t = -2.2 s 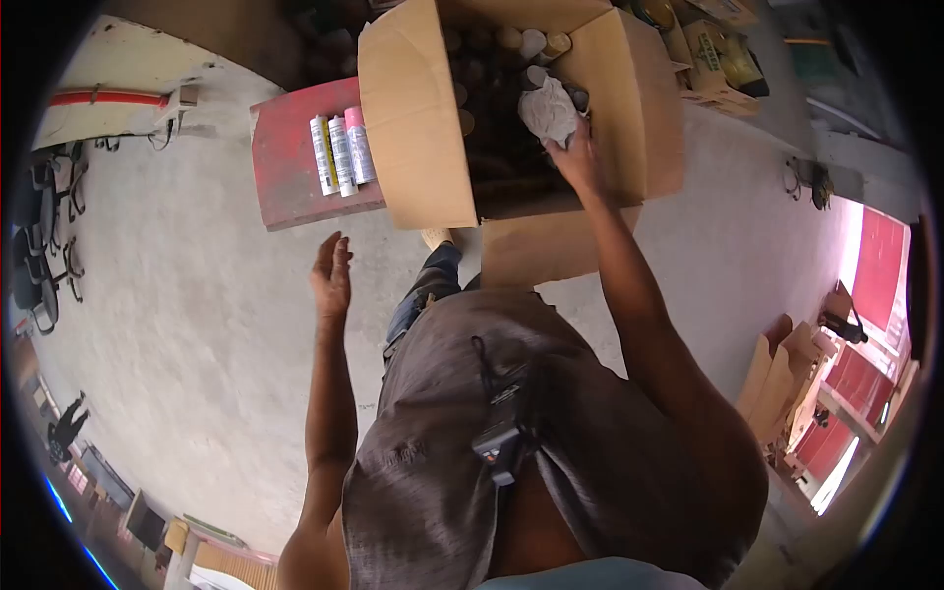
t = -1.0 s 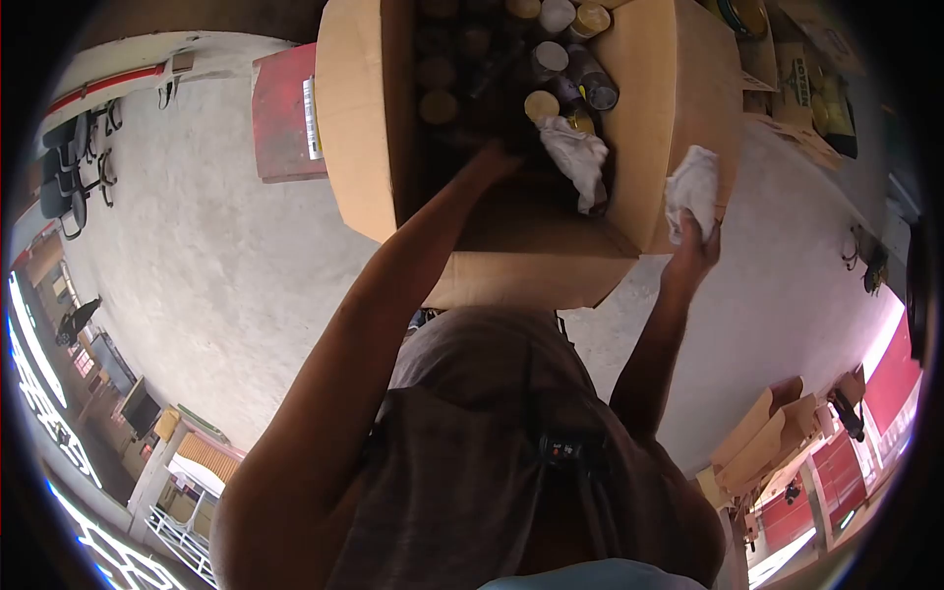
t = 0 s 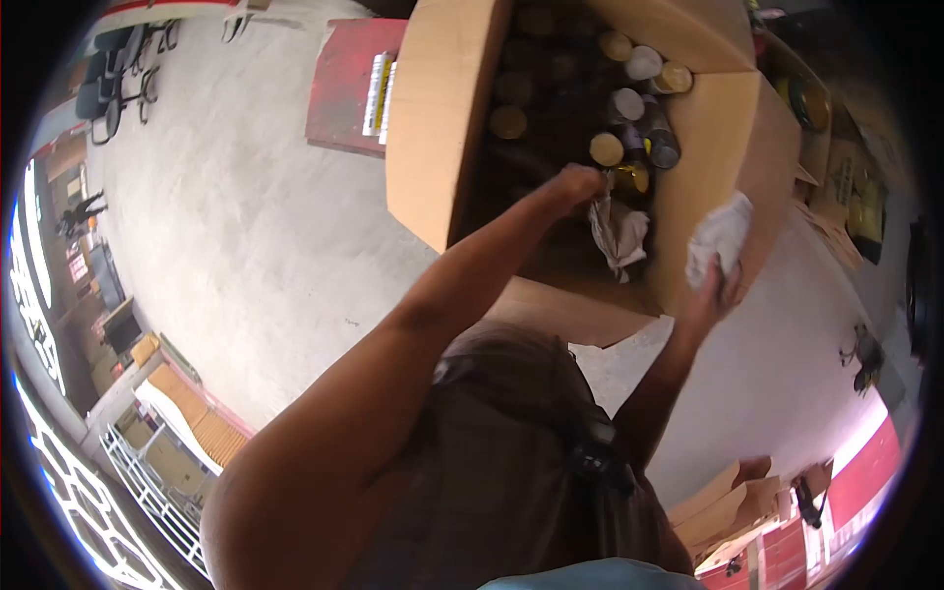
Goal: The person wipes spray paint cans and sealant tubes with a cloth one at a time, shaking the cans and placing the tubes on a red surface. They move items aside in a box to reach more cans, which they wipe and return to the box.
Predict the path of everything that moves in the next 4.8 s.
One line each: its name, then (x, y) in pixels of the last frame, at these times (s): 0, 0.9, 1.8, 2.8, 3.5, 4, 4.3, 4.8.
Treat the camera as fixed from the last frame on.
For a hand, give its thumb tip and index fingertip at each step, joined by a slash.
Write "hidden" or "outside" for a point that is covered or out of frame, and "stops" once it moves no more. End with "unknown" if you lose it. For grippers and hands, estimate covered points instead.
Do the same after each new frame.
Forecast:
white wiping cloth: (718, 239) (709, 257) (710, 252) (697, 225) (366, 285) (324, 245) (380, 20) (183, 371)
blue-labelled capless spray can: hidden hidden (562, 129) (582, 236) (362, 395) (367, 277) (359, 287) (324, 322)
left hand: (604, 194)/(599, 195) (555, 127)/(555, 112) (579, 105)/(582, 107) (544, 288)/(580, 229) (316, 401)/(439, 405) (385, 328)/(381, 230) (381, 355)/(347, 253) (350, 348)/(290, 304)
right hand: (716, 258)/(722, 248) (710, 251)/(728, 251) (697, 257)/(728, 258) (658, 237)/(629, 160) (390, 364)/(355, 212) (345, 258)/(302, 218) (350, 90)/outside (233, 399)/(178, 349)

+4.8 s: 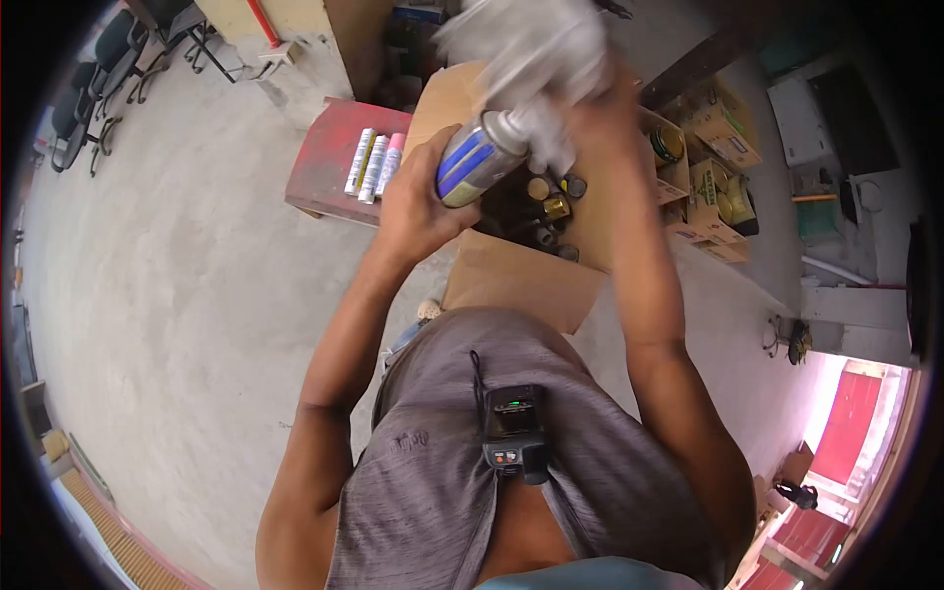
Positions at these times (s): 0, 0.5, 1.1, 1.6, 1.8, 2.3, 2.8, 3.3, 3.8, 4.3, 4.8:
white wiping cloth: (528, 59) (546, 66) (570, 134) (528, 167) (515, 195) (507, 169) (473, 180) (468, 185) (470, 180) (462, 194) (474, 155)
blue-labelled capless spray can: (479, 159) (500, 189) (526, 154) (512, 186) (487, 208) (544, 188) (507, 173) (491, 182) hidden hidden hidden
lavender spray can with grey cap: (540, 166) (540, 166) (540, 166) (540, 166) (540, 166) (540, 166) (540, 166) (540, 166) (540, 166) (538, 169) (591, 118)
left hand: (472, 205)/(462, 141) (498, 181)/(508, 173) (523, 133)/(539, 128) (506, 163)/(513, 167) (485, 195)/(494, 205) (517, 192)/(500, 181) (476, 190)/(458, 192) (468, 188)/(452, 192) (470, 184)/(453, 190) (461, 197)/(445, 204) (442, 132)/(448, 137)
right hand: (524, 91)/(533, 53) (537, 100)/(563, 69) (570, 149)/(580, 128) (513, 231)/(513, 178) (540, 232)/(527, 212) (555, 177)/(544, 170) (492, 172)/(509, 164) (475, 181)/(482, 170) (508, 190)/(511, 185) (528, 178)/(544, 157) (595, 117)/(609, 100)

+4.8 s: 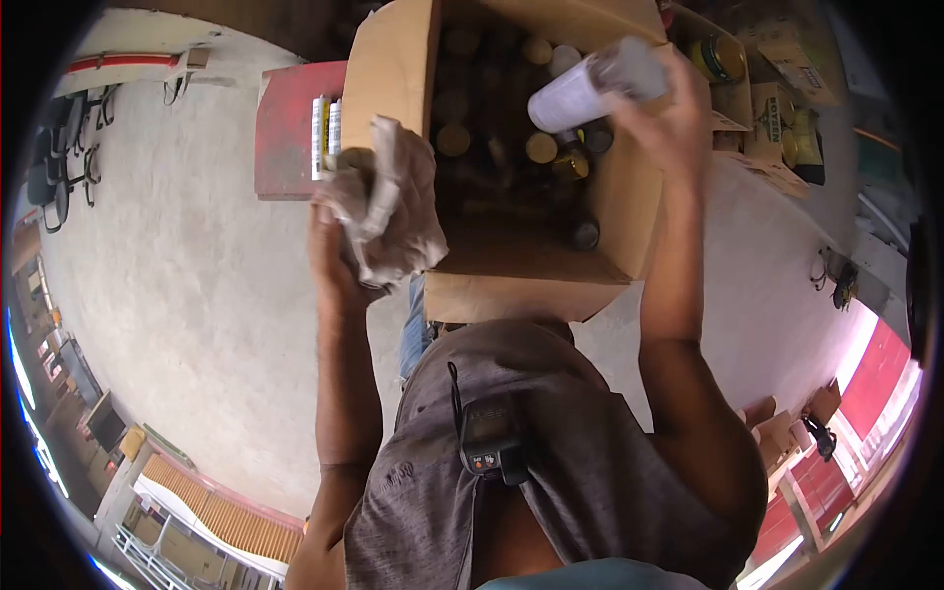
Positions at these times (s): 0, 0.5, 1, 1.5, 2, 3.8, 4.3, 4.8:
white wiping cloth: (386, 206) (442, 111) (473, 68) (580, 113) (415, 128) (491, 179) (486, 229) (412, 208)
lavender spray can with grey cap: (593, 87) (505, 165) (501, 189) (551, 203) (611, 98) (576, 168) (567, 139) (547, 113)
left hand: (320, 205)/(347, 180) (491, 157)/(410, 55) (426, 58)/(439, 38) (556, 162)/(537, 81) (356, 138)/(358, 113) (486, 136)/(510, 94) (487, 211)/(476, 192) (401, 208)/(390, 187)
right hand: (600, 91)/(631, 45) (489, 186)/(504, 91) (522, 224)/(532, 147) (509, 217)/(537, 128) (586, 148)/(619, 84) (570, 212)/(603, 127) (590, 143)/(607, 130) (527, 102)/(538, 89)

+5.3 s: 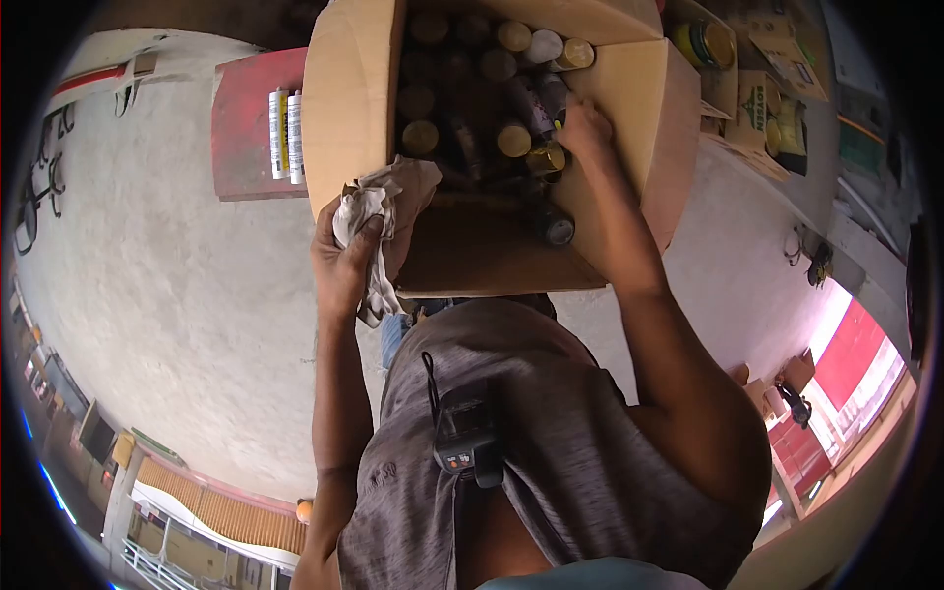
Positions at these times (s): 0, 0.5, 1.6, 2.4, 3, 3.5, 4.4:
white wiping cloth: (381, 221) (389, 239) (399, 269) (443, 231) (413, 171) (423, 178) (337, 242)
silver spray can with black and yellow cap: (558, 100) (584, 95) (558, 204) (506, 192) (499, 176) (489, 199) (496, 87)
left hand: (376, 219)/(362, 193) (389, 237)/(373, 209) (450, 252)/(422, 146) (445, 180)/(491, 163) (452, 131)/(425, 101) (478, 168)/(459, 124) (325, 241)/(329, 226)
right hand: (553, 125)/(565, 100) (596, 116)/(617, 80) (503, 274)/(510, 189) (557, 134)/(492, 111) (488, 181)/(477, 116) (476, 161)/(487, 112) (478, 100)/(505, 73)

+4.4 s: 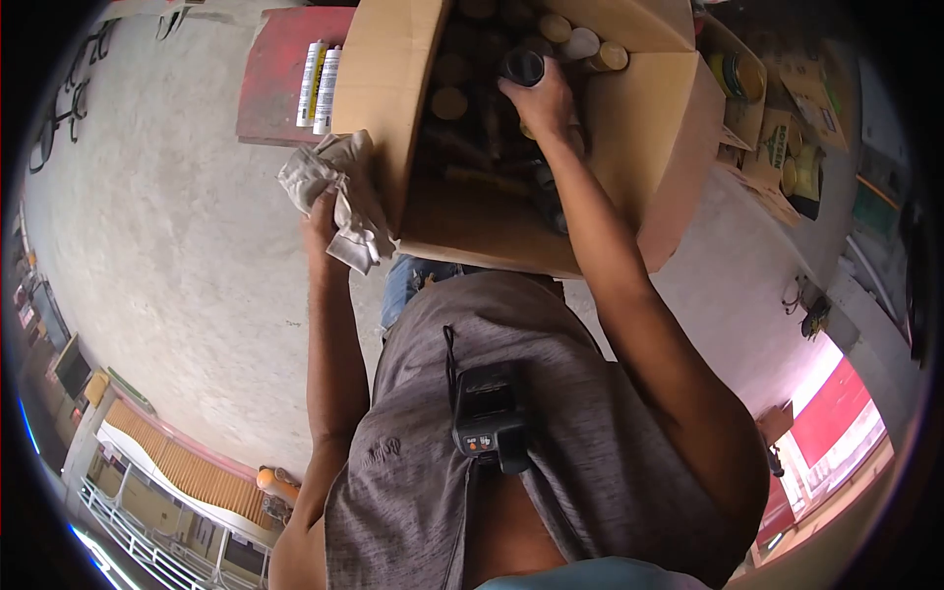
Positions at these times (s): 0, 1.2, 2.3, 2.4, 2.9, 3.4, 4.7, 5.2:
white wiping cloth: (339, 192) (333, 185) (355, 186) (353, 187) (357, 187) (322, 158) (363, 186) (429, 170)
lavender spray can with grey cap: hidden hidden (570, 119) (572, 108) (578, 74) (594, 77) (435, 172) (458, 176)
silver spray can with black and yellow cap: (524, 71) (549, 93) (542, 96) (542, 96) hidden hidden hidden hidden
left hand: (327, 188)/(334, 176) (330, 183)/(333, 171) (371, 177)/(365, 168) (369, 178)/(364, 172) (376, 182)/(362, 163) (281, 157)/(308, 126) (367, 133)/(366, 102) (427, 145)/(410, 110)
right hand: (503, 80)/(534, 60) (535, 101)/(567, 83) (570, 86)/(565, 94) (576, 79)/(568, 88) (576, 68)/(569, 71) (570, 75)/(586, 68) (451, 195)/(438, 137) (466, 186)/(462, 143)

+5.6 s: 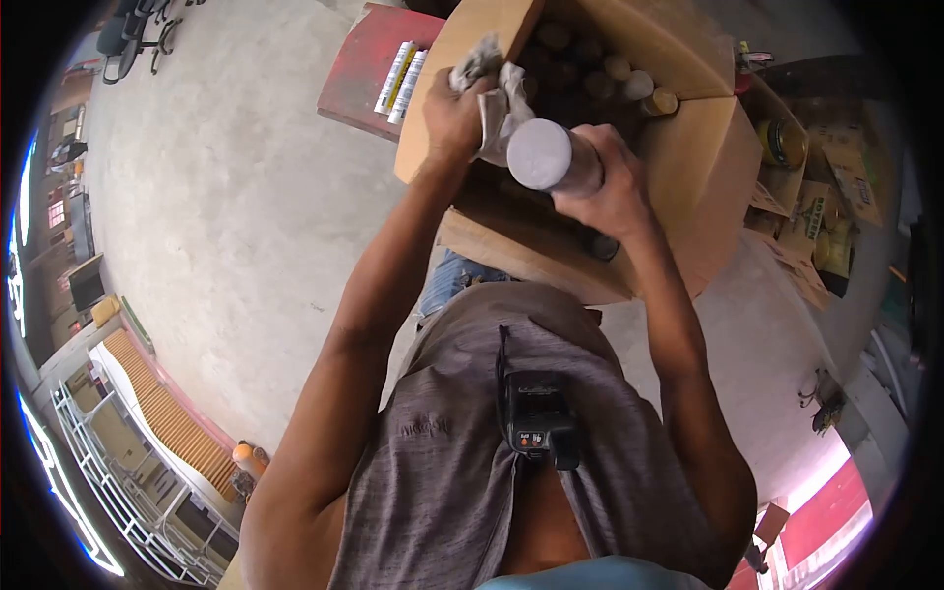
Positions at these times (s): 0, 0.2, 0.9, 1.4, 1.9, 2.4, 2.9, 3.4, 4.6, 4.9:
lavender spray can with grey cap: (553, 158) (572, 161) (664, 136) (660, 116) (630, 103) stops
left hand: (490, 76)/(475, 73) (475, 88)/(460, 83) (517, 112)/(483, 87) (506, 108)/(478, 81) (511, 110)/(484, 84) (512, 111)/(485, 85) (511, 109)/(482, 83) (516, 110)/(484, 85) (520, 108)/(492, 85) (508, 99)/(490, 83)
right hand: (563, 184)/(573, 135) (566, 189)/(583, 130) (644, 129)/(669, 131) (641, 108)/(668, 112) (613, 98)/(630, 111) (619, 95)/(623, 104) (562, 86)/(560, 73) (557, 100)/(567, 88) (529, 148)/(536, 118) (539, 178)/(550, 138)

